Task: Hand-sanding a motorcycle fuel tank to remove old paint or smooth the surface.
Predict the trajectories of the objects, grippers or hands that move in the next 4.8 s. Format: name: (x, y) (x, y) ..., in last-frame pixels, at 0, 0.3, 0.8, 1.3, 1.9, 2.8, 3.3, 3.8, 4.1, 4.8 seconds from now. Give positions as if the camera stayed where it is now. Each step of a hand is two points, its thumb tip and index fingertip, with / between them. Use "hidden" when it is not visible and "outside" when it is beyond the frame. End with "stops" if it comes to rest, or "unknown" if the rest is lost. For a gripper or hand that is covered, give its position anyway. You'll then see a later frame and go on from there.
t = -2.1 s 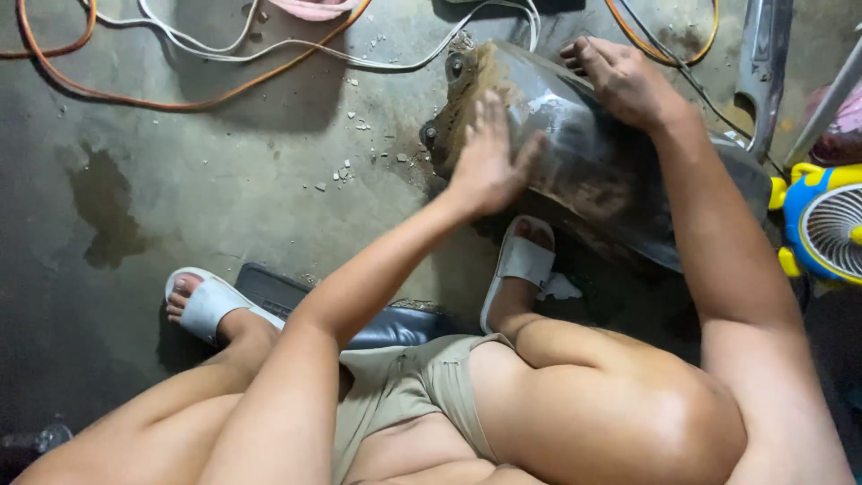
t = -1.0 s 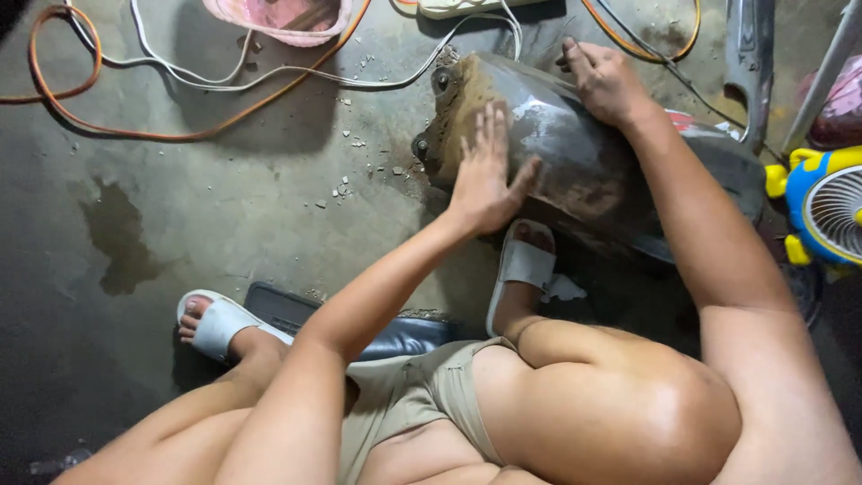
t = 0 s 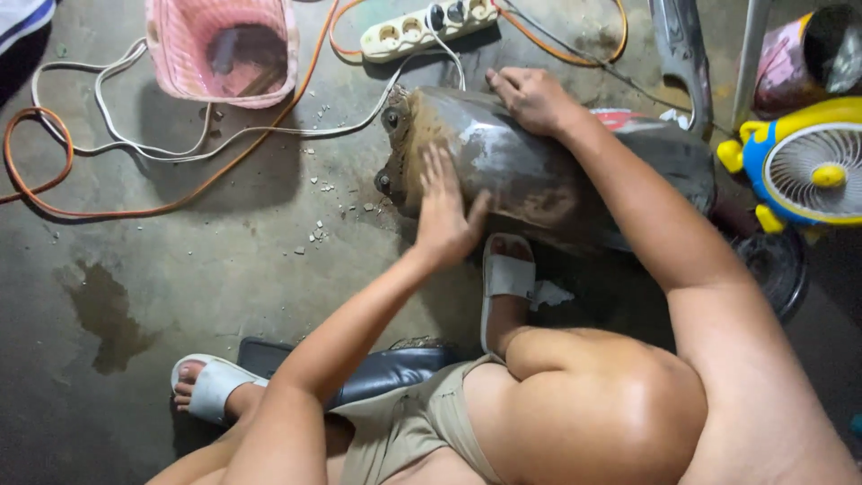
left hand: (481, 189)/(437, 146) (480, 186)/(436, 147) (479, 199)/(439, 148) (491, 203)/(442, 151) (490, 191)/(439, 149) (475, 173)/(427, 139) (484, 183)/(436, 143) (484, 186)/(435, 140) (487, 200)/(438, 150) (481, 202)/(438, 151)

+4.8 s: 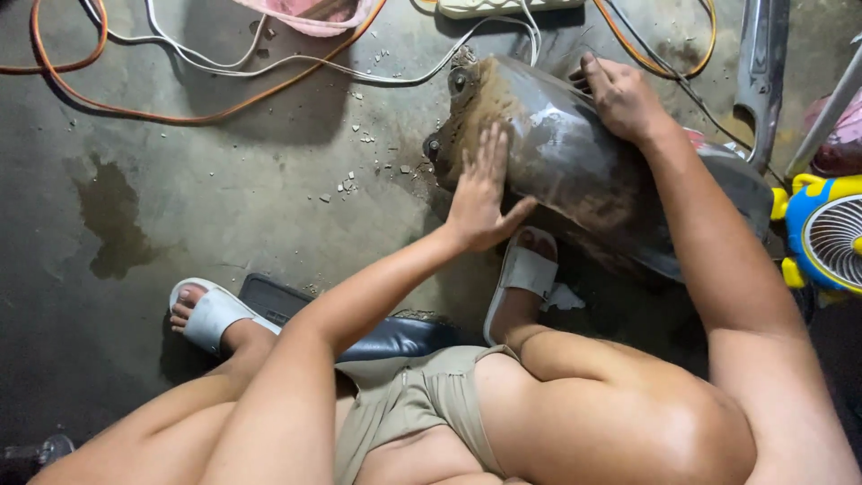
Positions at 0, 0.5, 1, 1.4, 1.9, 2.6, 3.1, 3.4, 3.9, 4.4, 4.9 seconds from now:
left hand: (533, 193)/(501, 130) (504, 230)/(480, 164) (506, 226)/(480, 165) (511, 207)/(485, 146) (512, 189)/(481, 125) (512, 186)/(482, 120) (520, 163)/(487, 102) (516, 183)/(483, 119) (522, 165)/(486, 101) (514, 179)/(483, 112) (515, 192)/(487, 122)
right hand: (589, 58)/(590, 89) (556, 98)/(554, 89) (488, 156)/(490, 117) (501, 124)/(517, 100) (578, 54)/(562, 59) (587, 48)/(562, 55) (588, 46)/(563, 56) (590, 41)/(575, 61) (588, 41)/(572, 64) (601, 34)/(577, 56) (597, 49)/(579, 45)

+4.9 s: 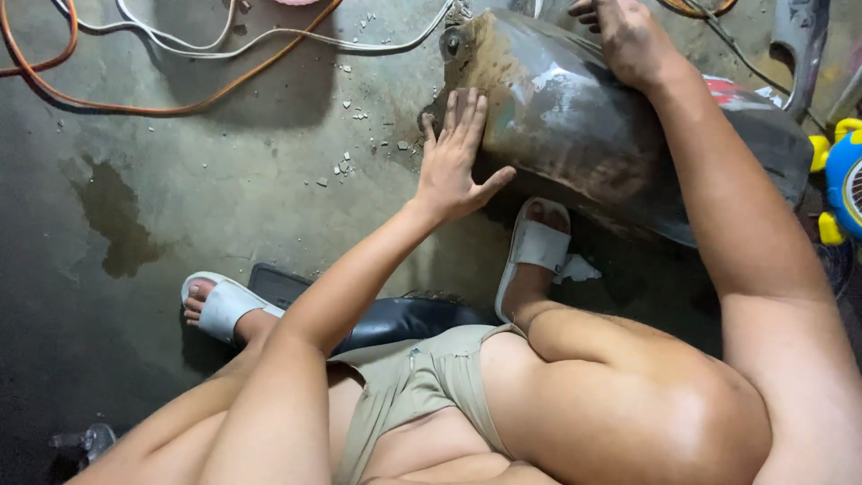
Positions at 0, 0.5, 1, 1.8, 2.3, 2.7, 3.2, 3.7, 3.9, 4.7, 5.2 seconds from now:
small piece of sandpaper: (482, 129) (483, 125) (478, 123) (482, 119) (474, 135) (490, 102) (493, 104) (494, 101) (486, 130) (493, 115) (488, 114)
left hand: (515, 170)/(480, 99) (513, 165)/(479, 94) (509, 153)/(477, 85) (508, 153)/(475, 86) (500, 171)/(476, 104) (513, 125)/(484, 63) (518, 132)/(486, 65) (519, 130)/(487, 63) (513, 168)/(484, 95) (518, 146)/(488, 73) (516, 144)/(478, 76)
right hand: (595, 7)/(576, 4) outside/(577, 13) outside/(564, 32) outside/(563, 27) outside/(561, 29) outside/(561, 27) outside/(562, 26) outside/(561, 27) outside/(561, 29) stops

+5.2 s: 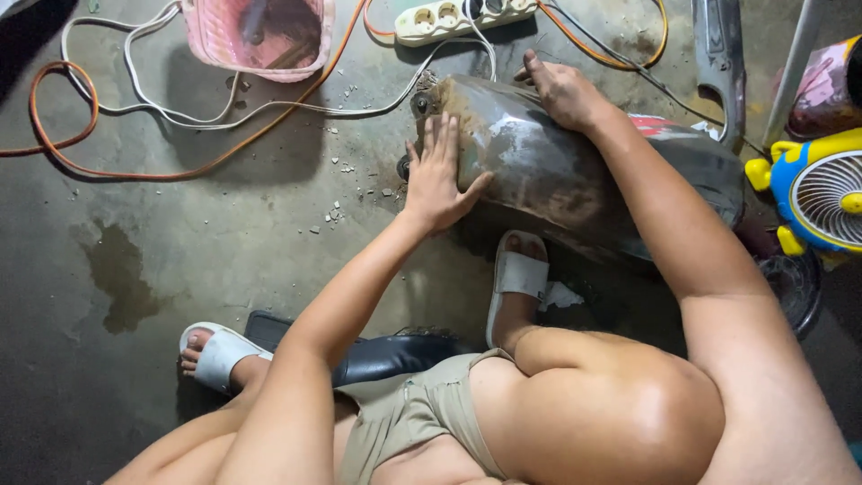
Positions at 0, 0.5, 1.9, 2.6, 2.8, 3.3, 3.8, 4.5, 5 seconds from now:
small piece of sandpaper: (462, 156) (461, 154) (458, 175) (458, 162) (462, 155) (464, 149) (465, 144) (466, 164) (467, 160)

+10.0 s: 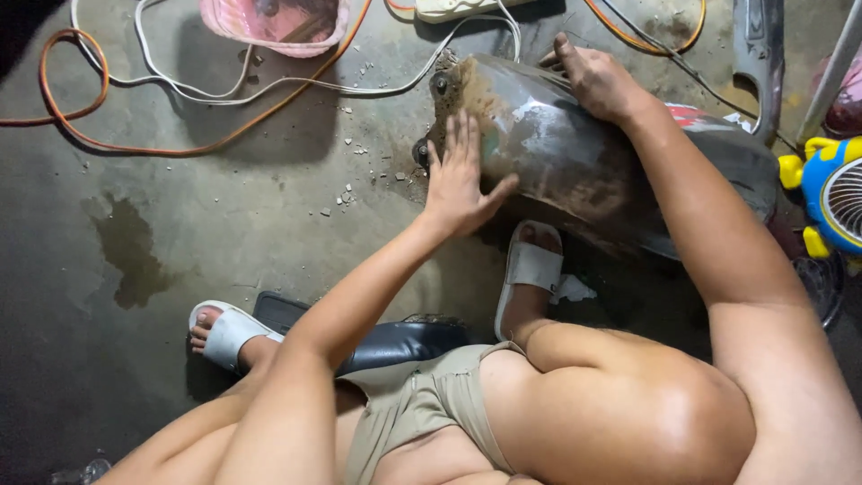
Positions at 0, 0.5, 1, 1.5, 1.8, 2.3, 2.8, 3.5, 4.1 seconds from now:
small piece of sandpaper: (482, 151) (483, 153) (479, 173) (479, 174) (484, 134) (486, 141) (485, 141) (480, 167) (484, 164)
left hand: (515, 183)/(469, 124) (513, 178)/(470, 124) (513, 205)/(475, 145) (514, 214)/(479, 145) (513, 160)/(481, 101) (518, 172)/(484, 108) (517, 170)/(482, 108) (515, 206)/(478, 138) (521, 200)/(481, 134)

